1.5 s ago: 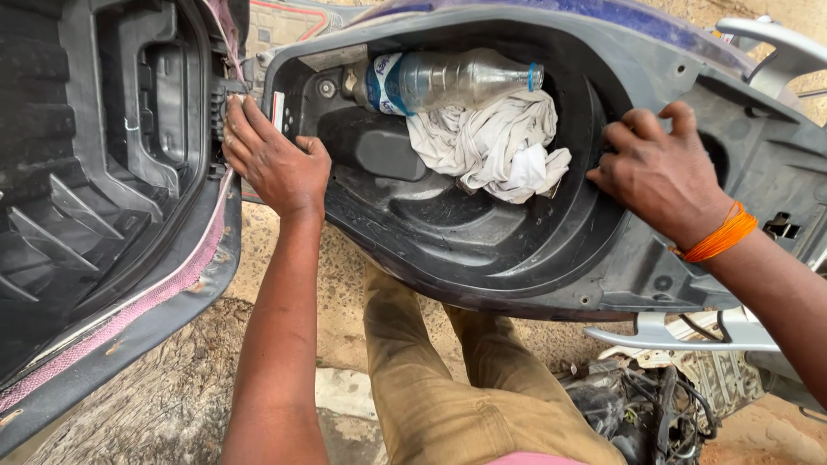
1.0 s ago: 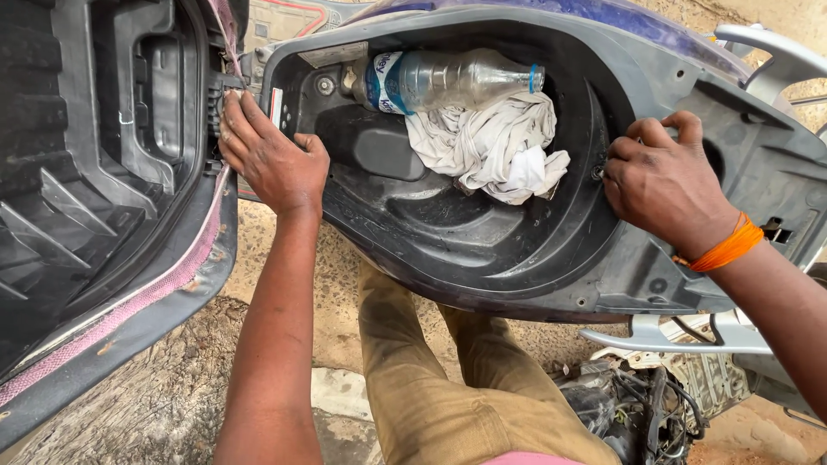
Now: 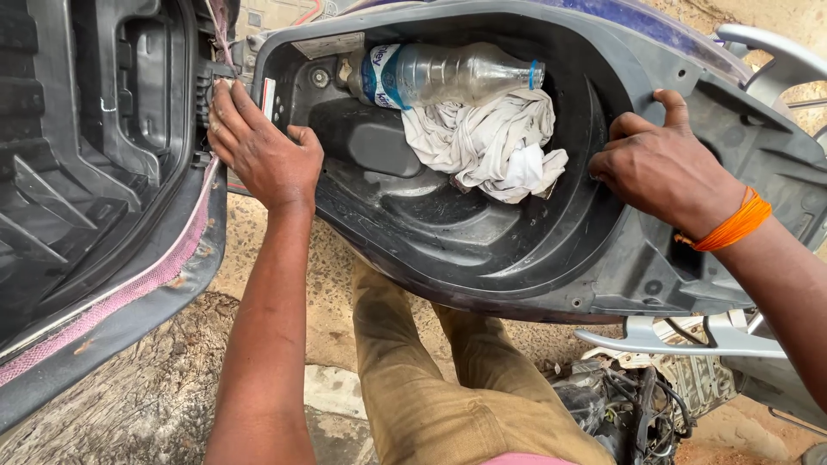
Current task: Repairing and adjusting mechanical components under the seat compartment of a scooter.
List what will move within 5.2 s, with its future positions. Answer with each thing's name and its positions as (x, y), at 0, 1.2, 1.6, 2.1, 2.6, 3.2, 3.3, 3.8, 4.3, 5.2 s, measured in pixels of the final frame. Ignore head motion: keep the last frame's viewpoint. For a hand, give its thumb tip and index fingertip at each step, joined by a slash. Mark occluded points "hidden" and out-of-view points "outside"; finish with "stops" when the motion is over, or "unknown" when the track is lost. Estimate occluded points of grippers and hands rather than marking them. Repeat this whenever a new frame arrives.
left hand: (288, 134)/(227, 82) (286, 132)/(224, 82) (288, 132)/(228, 81) (286, 133)/(224, 81) (283, 130)/(222, 78) (284, 130)/(223, 78) (284, 130)/(224, 79) (267, 120)/(202, 73) (245, 131)/(175, 90) (501, 195)/(435, 209)
right hand: (607, 173)/(595, 174) (616, 171)/(616, 184) (603, 177)/(615, 170) (599, 180)/(611, 171) (602, 179)/(612, 168) (599, 176)/(616, 169) (597, 179)/(626, 167) (603, 169)/(621, 154) (611, 170)/(608, 145) (594, 94)/(594, 65)

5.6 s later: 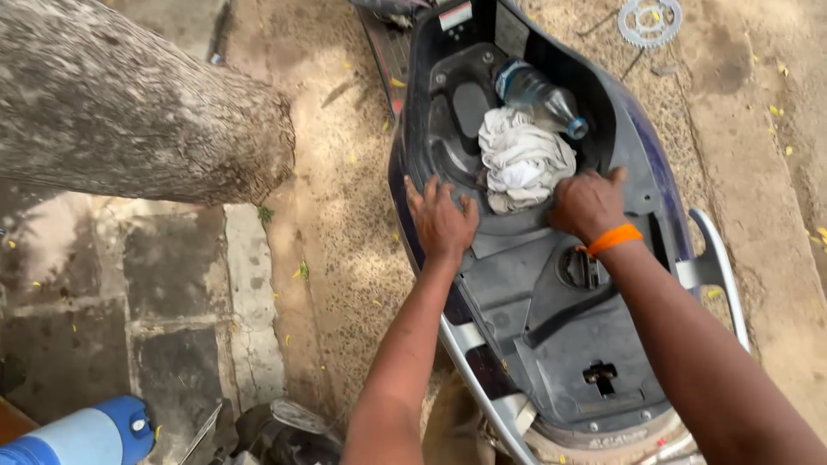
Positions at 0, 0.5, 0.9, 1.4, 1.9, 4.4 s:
left hand: (462, 199)/(448, 190) (458, 196)/(446, 190) (458, 193)/(445, 189) (473, 190)/(464, 183) (548, 200)/(524, 206) (589, 160)/(554, 156)
right hand: (554, 215)/(570, 206) (548, 204)/(563, 203) (541, 210)/(562, 201) (553, 194)/(562, 196) (816, 423)/(822, 400) unknown

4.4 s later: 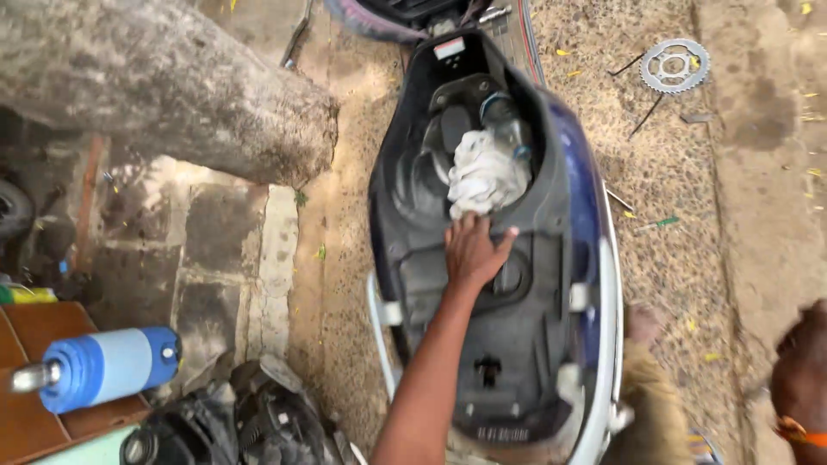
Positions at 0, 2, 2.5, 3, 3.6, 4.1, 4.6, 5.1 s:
T-handle socket wrench with black grip: hidden (524, 195) (486, 138) (461, 140) (474, 144) (471, 159) (465, 172) (443, 197)

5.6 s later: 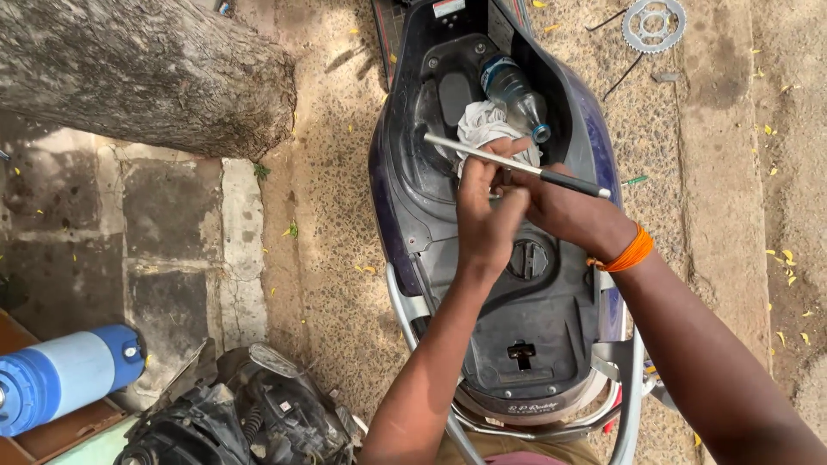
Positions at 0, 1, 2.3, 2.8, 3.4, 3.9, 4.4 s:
T-handle socket wrench with black grip: (517, 168) (475, 131) hidden (547, 139) (512, 144) (502, 179) (502, 174)
left hand: (528, 174)/(509, 142) (495, 127)/(499, 140) unknown
right hand: (514, 202)/(506, 188) (513, 207)/(520, 194) (502, 175)/(507, 175) (514, 181)/(524, 169) (516, 173)/(528, 178) (516, 168)/(528, 171) (514, 180)/(525, 168)

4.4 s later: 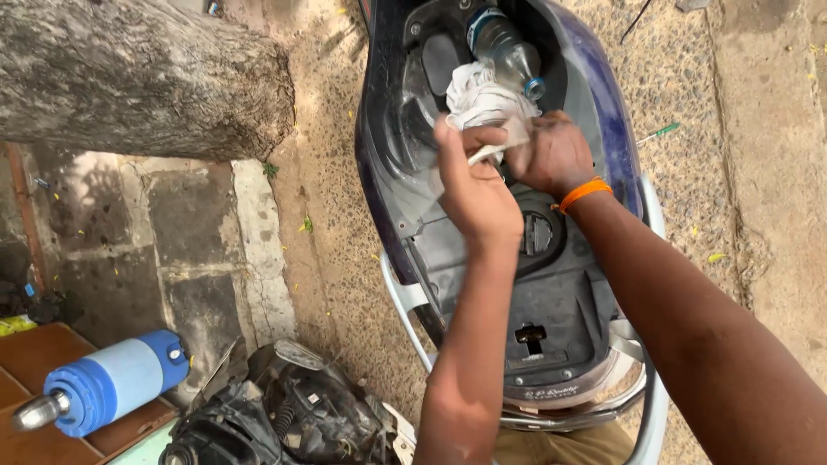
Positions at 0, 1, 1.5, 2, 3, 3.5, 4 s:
T-handle socket wrench with black grip: (485, 154) (488, 142) (502, 146) (519, 155) (489, 151) (500, 159) (428, 124)
left hand: (541, 95)/(537, 102) (513, 143)/(527, 122) (502, 149)/(522, 113) (536, 152)/(538, 106) (501, 180)/(491, 171) (501, 181)/(493, 174) (463, 186)/(457, 151)
right hand: (510, 154)/(521, 139) (508, 143)/(519, 136) (511, 144)/(523, 135) (481, 100)/(471, 98) (463, 134)/(485, 132) (474, 127)/(487, 124) (427, 148)/(446, 144)

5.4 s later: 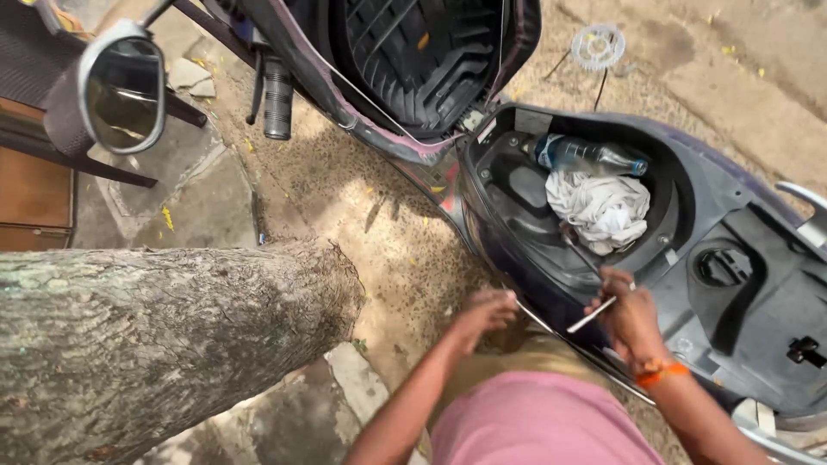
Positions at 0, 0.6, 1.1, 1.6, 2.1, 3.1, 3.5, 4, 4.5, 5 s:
T-handle socket wrench with black grip: (600, 287) (525, 156) (521, 140) (516, 126) (507, 109) (517, 112) (512, 90) (510, 108) (505, 110) (506, 103)
left hand: (511, 296)/(514, 297) (522, 151)/(533, 158) (515, 148)/(525, 151) (512, 142)/(520, 142) (508, 130)/(510, 131) (514, 104)/(515, 101) stops
right hand: (609, 285)/(601, 274) (527, 146)/(526, 135) (524, 111)/(523, 99) (517, 92)/(517, 71) (508, 82)/(508, 81) (472, 103)/(488, 130) (535, 84)/(539, 58) (515, 70)/(526, 72) (506, 82)/(521, 98) (492, 79)/(503, 101)

